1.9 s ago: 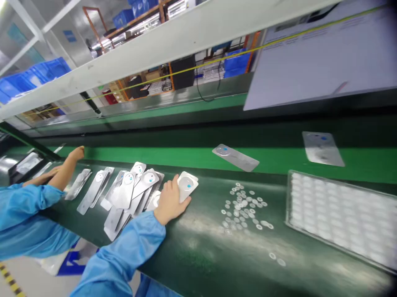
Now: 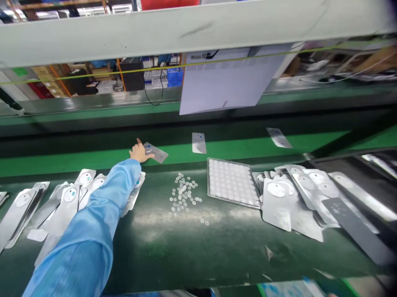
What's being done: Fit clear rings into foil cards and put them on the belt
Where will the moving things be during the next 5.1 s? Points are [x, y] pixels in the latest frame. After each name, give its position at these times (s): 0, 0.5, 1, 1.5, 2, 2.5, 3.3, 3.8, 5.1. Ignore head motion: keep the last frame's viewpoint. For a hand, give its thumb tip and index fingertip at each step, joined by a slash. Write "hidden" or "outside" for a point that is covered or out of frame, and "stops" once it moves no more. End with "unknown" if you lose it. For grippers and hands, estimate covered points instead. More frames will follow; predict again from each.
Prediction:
silver foil card: [156, 153] [164, 197] [154, 228] [157, 237] [157, 238] [155, 233] [157, 229] [160, 236] [156, 232]
small clear ring: [202, 221] [202, 221] [202, 221] [202, 221] [202, 221] [202, 221] [184, 227] [171, 231] [164, 220]
left hand: [156, 146]/[151, 138] [160, 182]/[158, 183] [157, 207]/[159, 201] [151, 208]/[163, 204] [150, 203]/[161, 201] [152, 201]/[159, 199] [161, 211]/[160, 199] [168, 231]/[172, 222] [161, 221]/[148, 191]

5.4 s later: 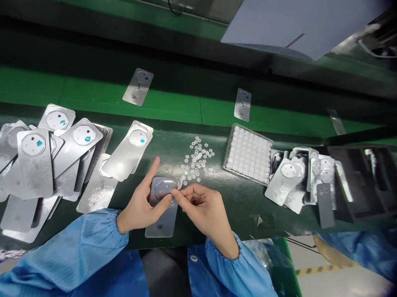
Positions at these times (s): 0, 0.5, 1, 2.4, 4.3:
silver foil card: [162, 207] [181, 182] [81, 55] stops
silver foil card: [138, 87] [138, 87] [122, 78] [164, 194] [179, 198]
left hand: [173, 196]/[156, 158] [186, 145]/[180, 136] [132, 68]/[114, 69] [174, 178]/[176, 167] [180, 185]/[174, 167]
right hand: [172, 190]/[178, 201] [200, 190]/[190, 202] [191, 201]/[180, 212] [180, 183]/[171, 174] [203, 232]/[194, 235]

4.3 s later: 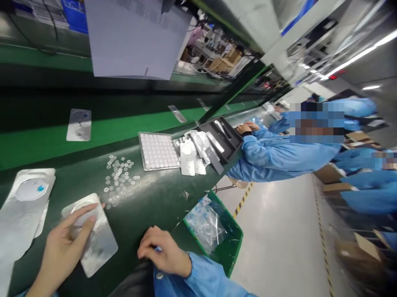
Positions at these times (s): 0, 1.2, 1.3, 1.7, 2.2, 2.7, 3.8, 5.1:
silver foil card: [91, 235] [71, 255] [69, 256] [65, 255] [65, 255] [57, 259] [67, 250] outside
silver foil card: [79, 125] [79, 125] [79, 125] [79, 125] [79, 125] [79, 125] [79, 125] outside
small clear ring: hidden [110, 224] [109, 224] [109, 224] [107, 224] [103, 223] [103, 219] hidden
left hand: [102, 216]/[95, 200] [111, 229]/[114, 228] [109, 227]/[113, 228] [107, 230]/[110, 223] [112, 231]/[111, 210] [107, 232]/[73, 195] [101, 221]/[104, 204] outside
right hand: [140, 246]/[139, 255] [103, 229]/[114, 231] [103, 228]/[114, 231] [104, 223]/[116, 237] [102, 229]/[113, 234] [100, 224]/[109, 231] [96, 229]/[101, 220] [108, 218]/[104, 220]

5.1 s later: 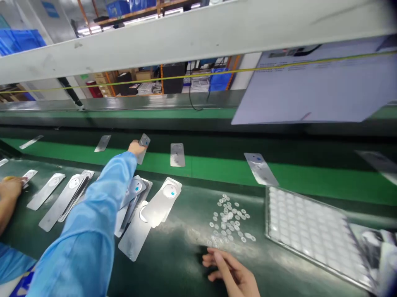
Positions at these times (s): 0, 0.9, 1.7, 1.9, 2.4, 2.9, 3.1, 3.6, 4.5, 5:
silver foil card: [143, 148] [192, 254] [189, 259] [189, 257] [192, 259] [198, 256] [199, 268] [195, 262] [197, 264] [198, 265]
small clear ring: hidden hidden hidden hidden hidden hidden [218, 261] [212, 259] [207, 252] [205, 249]
small blue film tab: hidden hidden [208, 250] outside hidden hidden hidden hidden hidden hidden
left hand: [155, 144]/[152, 144] [203, 238]/[205, 244] [196, 230]/[205, 237] [197, 228]/[206, 234] [197, 227]/[202, 227] [207, 253]/[209, 237] [214, 272]/[221, 258] [212, 264]/[215, 257] [206, 249]/[205, 232] [203, 243]/[207, 233]
right hand: [213, 248]/[204, 245] [212, 249]/[199, 232] [218, 259]/[211, 257] outside [231, 274]/[227, 254] outside [213, 257]/[219, 275] [209, 257]/[214, 270] [203, 249]/[214, 256] [205, 251]/[207, 261]

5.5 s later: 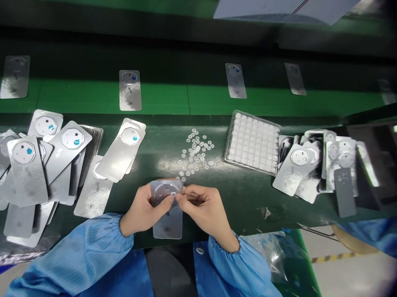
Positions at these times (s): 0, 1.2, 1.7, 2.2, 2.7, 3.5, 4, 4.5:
silver foil card: [167, 210] [168, 207] [168, 210] [164, 212] [163, 211] [166, 215] [130, 157] [64, 63]
silver foil card: [130, 90] [130, 90] [130, 90] [130, 90] [130, 90] [130, 90] [130, 90] outside
left hand: [176, 196]/[178, 184] [172, 196]/[163, 165] [172, 196]/[167, 168] [178, 200]/[185, 190] [179, 202]/[178, 178] [175, 199]/[158, 160] [148, 116]/[129, 90] [9, 18]/[34, 51]
right hand: [173, 196]/[178, 204] [187, 188]/[185, 191] [178, 191]/[175, 192] [176, 195]/[176, 198] [179, 193]/[176, 198] [173, 193]/[186, 202] [190, 189]/[174, 190] [184, 188]/[170, 190]

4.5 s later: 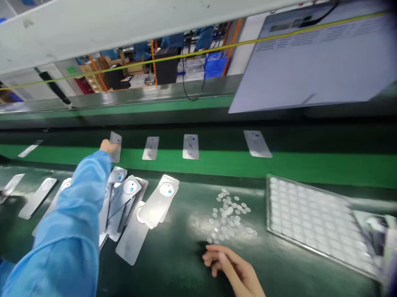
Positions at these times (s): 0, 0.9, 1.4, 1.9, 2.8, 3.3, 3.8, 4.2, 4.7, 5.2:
silver foil card: [115, 147] [192, 268] [193, 272] [190, 271] [191, 262] [194, 276] [194, 277] [194, 276] [195, 273] [197, 281]
small clear ring: hidden hidden hidden hidden hidden [213, 260] [212, 262] [210, 262] [205, 251] [202, 250]
left hand: [129, 133]/[132, 140] [201, 238]/[205, 225] [193, 229]/[202, 226] [196, 228]/[204, 227] [203, 248]/[197, 214] [207, 260]/[212, 258] [209, 268]/[213, 264] [210, 267]/[211, 260] [207, 259]/[201, 226] [205, 254]/[188, 211]
right hand: [218, 252]/[204, 251] [205, 246]/[192, 234] [211, 249]/[205, 251] outside/[296, 281] [227, 284]/outside [213, 257]/[213, 267] [211, 256]/[212, 274] [209, 260]/[211, 274] [206, 252]/[204, 259] [200, 248]/[221, 272]

